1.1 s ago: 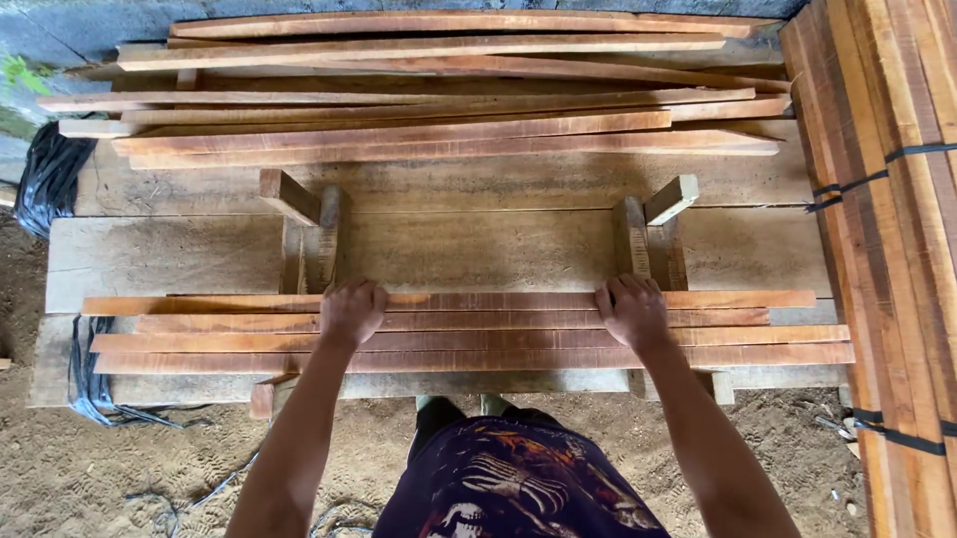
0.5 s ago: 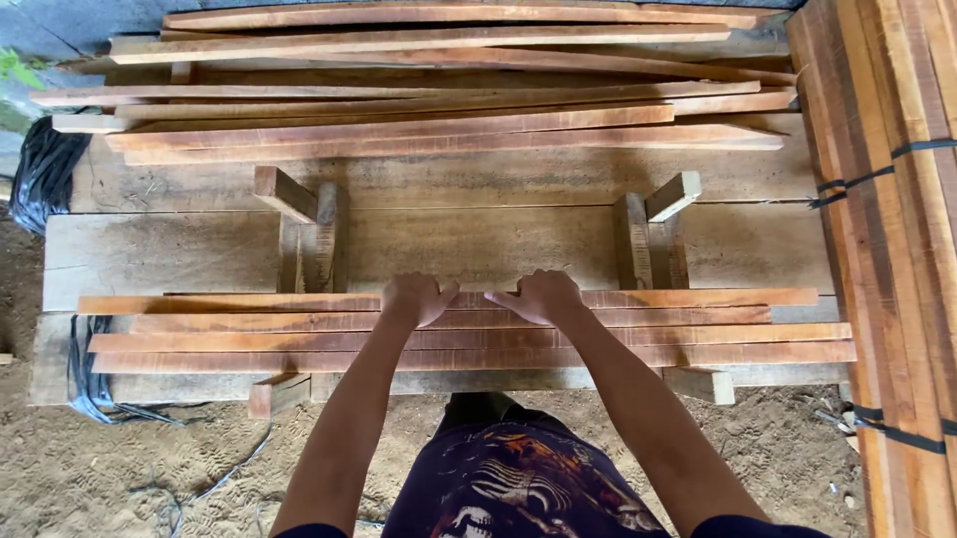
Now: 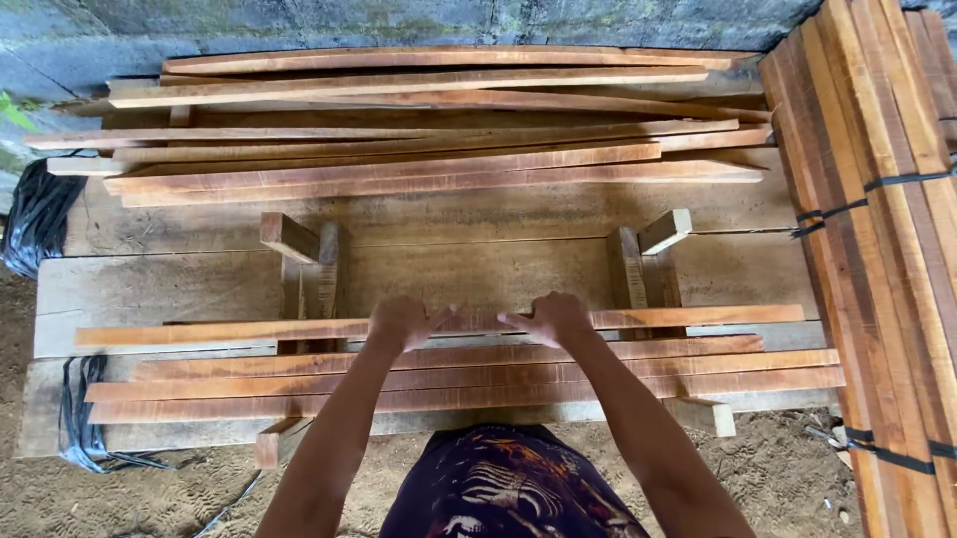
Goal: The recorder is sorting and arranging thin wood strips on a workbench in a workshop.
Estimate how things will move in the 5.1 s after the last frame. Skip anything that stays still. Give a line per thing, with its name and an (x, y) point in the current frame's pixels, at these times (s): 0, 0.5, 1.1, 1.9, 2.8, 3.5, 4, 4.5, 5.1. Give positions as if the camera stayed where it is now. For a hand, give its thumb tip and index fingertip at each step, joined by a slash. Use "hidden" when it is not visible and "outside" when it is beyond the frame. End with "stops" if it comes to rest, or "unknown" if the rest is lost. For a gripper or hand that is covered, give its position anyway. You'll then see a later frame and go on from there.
long orange-brown wood strip: (444, 323) (435, 263) (437, 264) (452, 259) stops
shorter reddish-brown wood strip: (450, 356) (450, 356) (450, 356) (450, 356) (457, 348) (456, 314) (457, 308) (453, 297) (454, 282)
left hand: (452, 309)/(415, 336) (444, 255)/(410, 282) (425, 280)/(422, 256) (385, 301)/(365, 280) (428, 340)/(400, 357) (422, 310)/(391, 324) (376, 329)/(361, 319) (365, 313)/(375, 276) (374, 284)/(381, 276)
right hand: (504, 323)/(542, 332) (497, 264)/(534, 271) (519, 279)/(527, 247) (584, 306)/(632, 265) (555, 332)/(576, 354) (546, 325)/(560, 306) (571, 318)/(584, 308) (568, 309)/(567, 279) (570, 288)/(565, 270)

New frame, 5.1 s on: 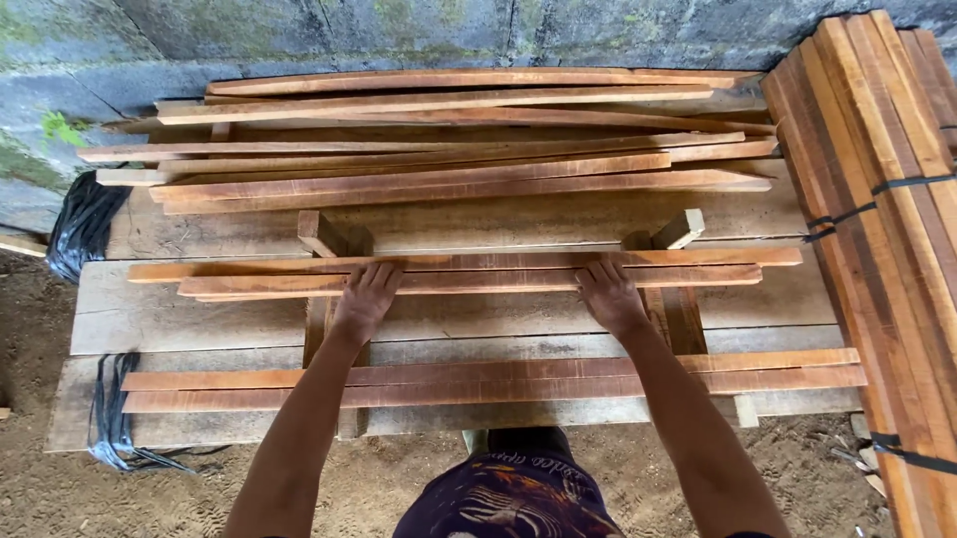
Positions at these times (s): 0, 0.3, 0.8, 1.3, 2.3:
left hand: (395, 282)/(402, 275) (486, 291)/(497, 261) (411, 296)/(392, 257) (411, 293)/(396, 256) (440, 360)/(417, 370)
right hand: (583, 288)/(579, 270) (506, 292)/(501, 253) (585, 292)/(591, 251) (585, 292)/(585, 249) (567, 336)/(584, 359)

